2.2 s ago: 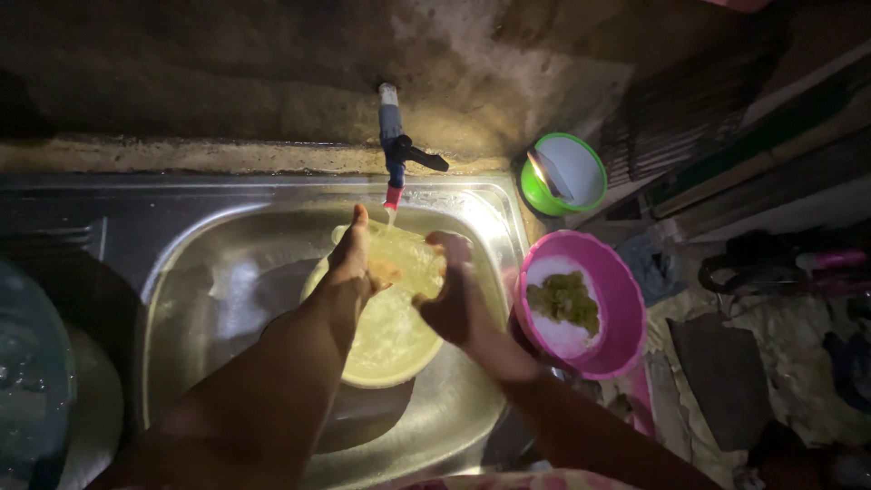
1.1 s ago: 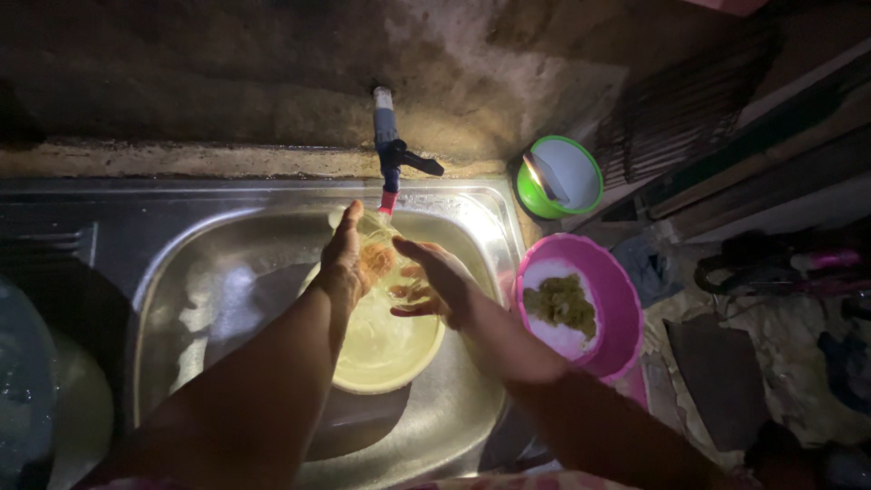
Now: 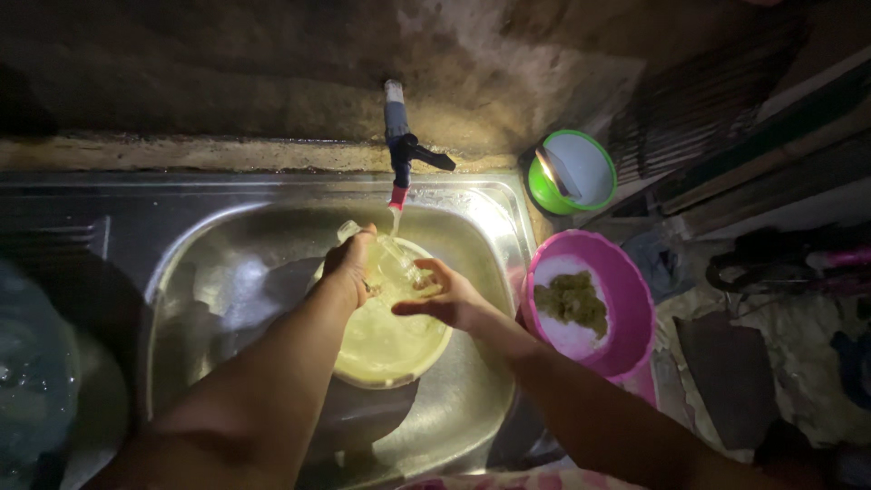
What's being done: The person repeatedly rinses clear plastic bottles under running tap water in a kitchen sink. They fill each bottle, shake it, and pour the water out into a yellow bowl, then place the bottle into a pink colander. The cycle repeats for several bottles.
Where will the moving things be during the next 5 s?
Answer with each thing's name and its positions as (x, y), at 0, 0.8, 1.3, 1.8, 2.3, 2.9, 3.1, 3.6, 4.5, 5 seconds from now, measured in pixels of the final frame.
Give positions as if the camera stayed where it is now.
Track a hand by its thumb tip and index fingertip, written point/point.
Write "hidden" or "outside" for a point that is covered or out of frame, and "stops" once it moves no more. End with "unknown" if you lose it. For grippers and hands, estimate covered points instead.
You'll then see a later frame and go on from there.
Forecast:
clear ribbed plastic bottle: (391, 267) (384, 293) (396, 306) (390, 304) (410, 259) stops
left hand: (370, 227)/(368, 237) (366, 279)/(361, 288) (390, 269)/(341, 270) (401, 272)/(361, 272) (435, 254)/(413, 223) (364, 177)/(408, 208) (367, 176)/(413, 207) (362, 184)/(414, 212) stops
right hand: (400, 307)/(417, 262) (400, 326)/(403, 282) (381, 333)/(415, 281) (373, 332)/(411, 293) (378, 307)/(417, 272) (384, 302)/(423, 256) (382, 303)/(422, 259) (383, 309)/(422, 263) stops

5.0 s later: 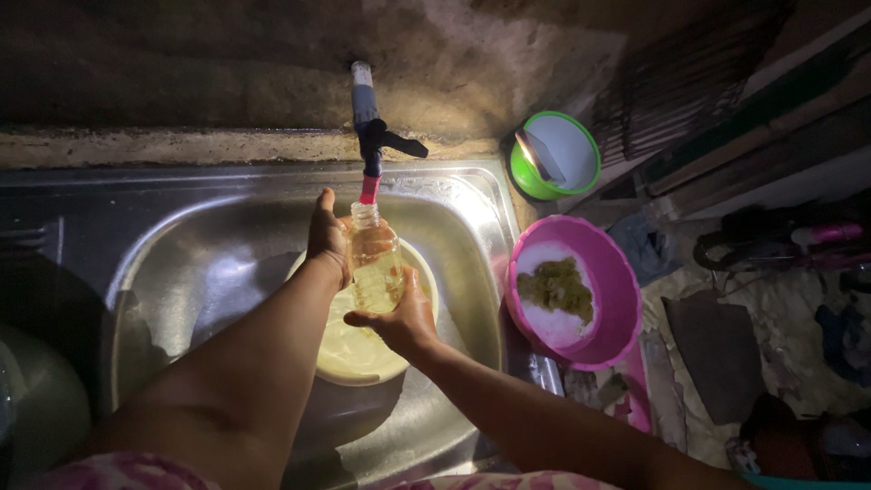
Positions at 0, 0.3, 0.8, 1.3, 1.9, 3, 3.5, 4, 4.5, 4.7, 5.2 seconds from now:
clear ribbed plastic bottle: (374, 261) (376, 263) (371, 263) (366, 285) (346, 295) (373, 286) (328, 293) (349, 277) (339, 277) (361, 273) (332, 276)
left hand: (325, 190)/(380, 220) (327, 189)/(382, 219) (330, 183)/(377, 220) (293, 235)/(317, 243) (257, 236)/(279, 251) (319, 215)/(318, 218) (247, 267)/(275, 278) (223, 220)/(255, 233) (239, 256)/(258, 258) (318, 180)/(317, 204) (255, 265)/(277, 273)
right hand: (347, 319)/(392, 271) (346, 319)/(392, 272) (345, 320)/(393, 268) (412, 264)/(412, 255) (405, 264)/(397, 272) (420, 284)/(394, 287) (360, 259)/(389, 223) (427, 286)/(412, 237) (427, 241)/(416, 226) (416, 281)/(386, 280) (408, 231)/(405, 219)

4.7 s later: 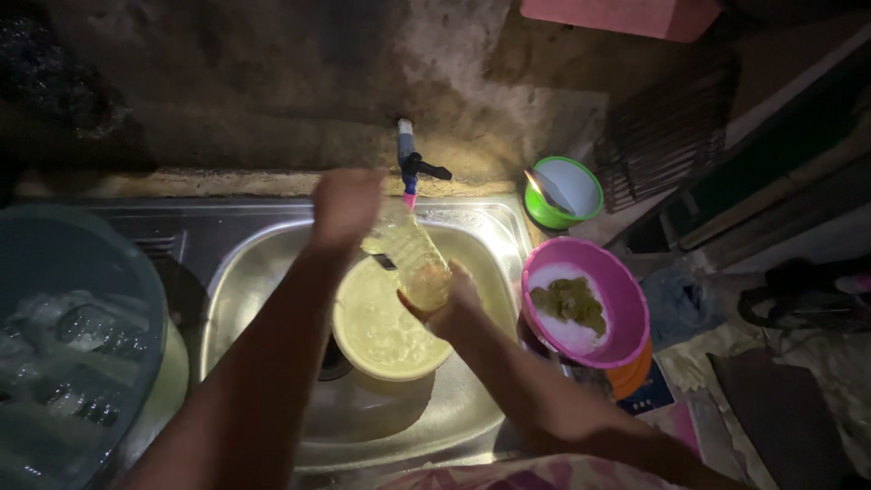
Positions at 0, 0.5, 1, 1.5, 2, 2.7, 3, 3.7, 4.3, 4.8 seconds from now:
clear ribbed plastic bottle: (407, 250) (387, 246) (409, 255) (383, 263) (398, 335) (411, 299) (408, 291) (367, 283) (392, 292) (464, 326)
left hand: (380, 174)/(378, 194) (329, 245)/(343, 255) (377, 183)/(376, 187) (321, 240)/(333, 247) (377, 267)/(382, 283) (383, 266)/(394, 281) (374, 265)/(387, 280) (347, 291)/(366, 301) (317, 263)/(327, 276) (394, 280)/(402, 297)
right hand: (450, 261)/(426, 264) (444, 196)/(442, 194) (456, 260)/(439, 264) (424, 229)/(433, 234) (407, 266)/(394, 278) (391, 274)/(378, 286) (384, 263)/(369, 275) (347, 242)/(352, 242) (466, 247)/(446, 264) (545, 301)/(530, 307)

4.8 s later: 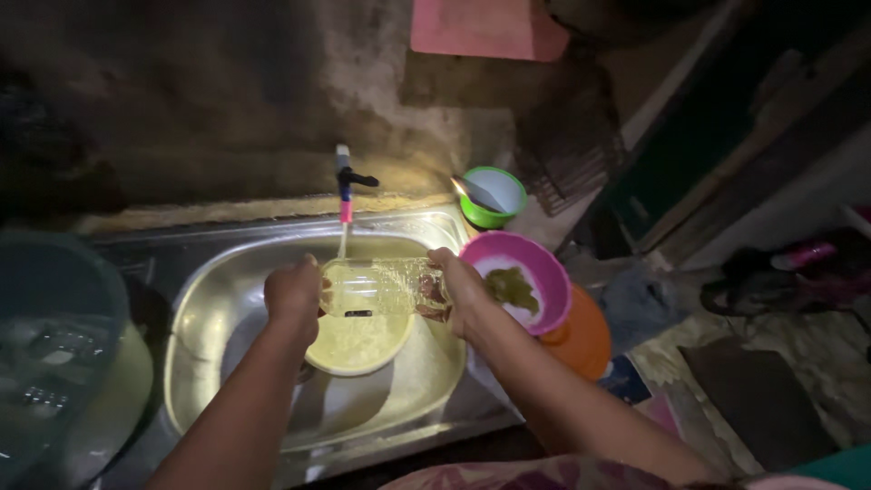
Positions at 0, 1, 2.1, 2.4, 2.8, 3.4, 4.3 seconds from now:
clear ribbed plastic bottle: (373, 287) (644, 404) outside outside hidden hidden hidden
left hand: (311, 256)/(322, 272) (615, 325)/(621, 342) outside outside (787, 461)/(767, 461) (483, 354)/(458, 334) (114, 396)/(83, 381)
right hand: (433, 256)/(427, 266) (725, 423)/(690, 418) outside outside outside/(819, 487) (507, 375)/(503, 355) (142, 396)/(165, 347)

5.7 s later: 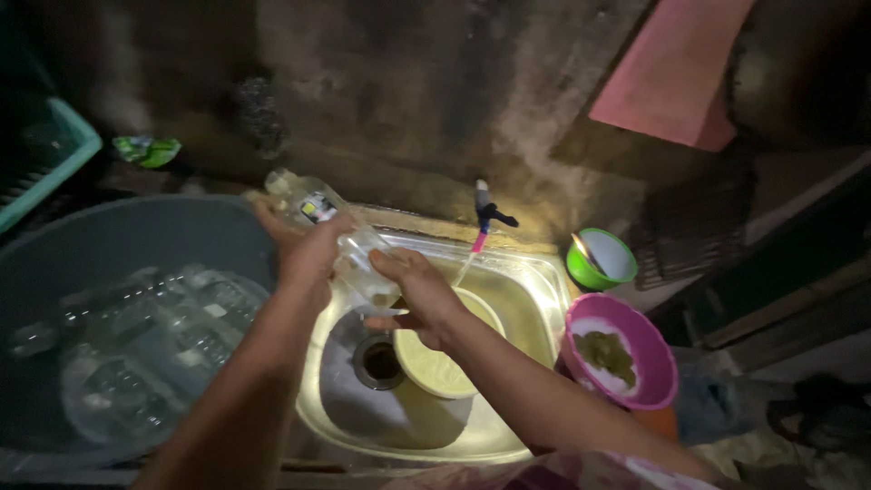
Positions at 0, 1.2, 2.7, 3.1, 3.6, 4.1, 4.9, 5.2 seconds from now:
clear smooth plastic bottle: (340, 245) (462, 276) (435, 264) (455, 271) (456, 265) (494, 284) (473, 299) (471, 299)
left hand: (346, 223)/(259, 202) (421, 257)/(418, 273) (391, 246)/(390, 257) (430, 247)/(403, 263) (426, 244)/(415, 255) (466, 252)/(469, 261) (487, 272)/(474, 253) (486, 272)/(475, 268)
right hand: (375, 247)/(384, 251) (509, 261)/(506, 276) (481, 253)/(479, 266) (494, 255)/(486, 251) (483, 256)/(488, 244) (516, 268)/(512, 269) (470, 291)/(474, 275) (469, 288)/(475, 274)

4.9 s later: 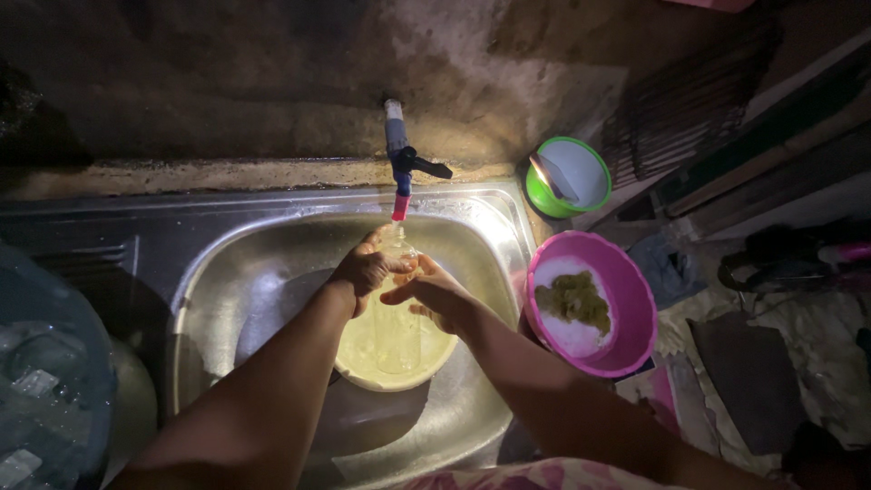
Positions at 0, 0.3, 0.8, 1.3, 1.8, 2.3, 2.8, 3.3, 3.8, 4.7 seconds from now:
left hand: (410, 265)/(393, 227) (410, 262)/(398, 247) (401, 243)/(392, 241) (352, 220)/(384, 241) (352, 221)/(385, 242) (379, 227)/(391, 236) (385, 233)/(386, 239) (388, 224)/(391, 233) (382, 221)/(381, 239) (381, 222)/(380, 242)
right hand: (387, 299)/(396, 261) (386, 296)/(398, 259) (387, 297)/(398, 255) (387, 300)/(397, 258) (387, 300)/(397, 258) (382, 294)/(394, 254) (394, 270)/(397, 253) (400, 266)/(396, 253) (398, 261)/(393, 258) (395, 261)/(393, 259)

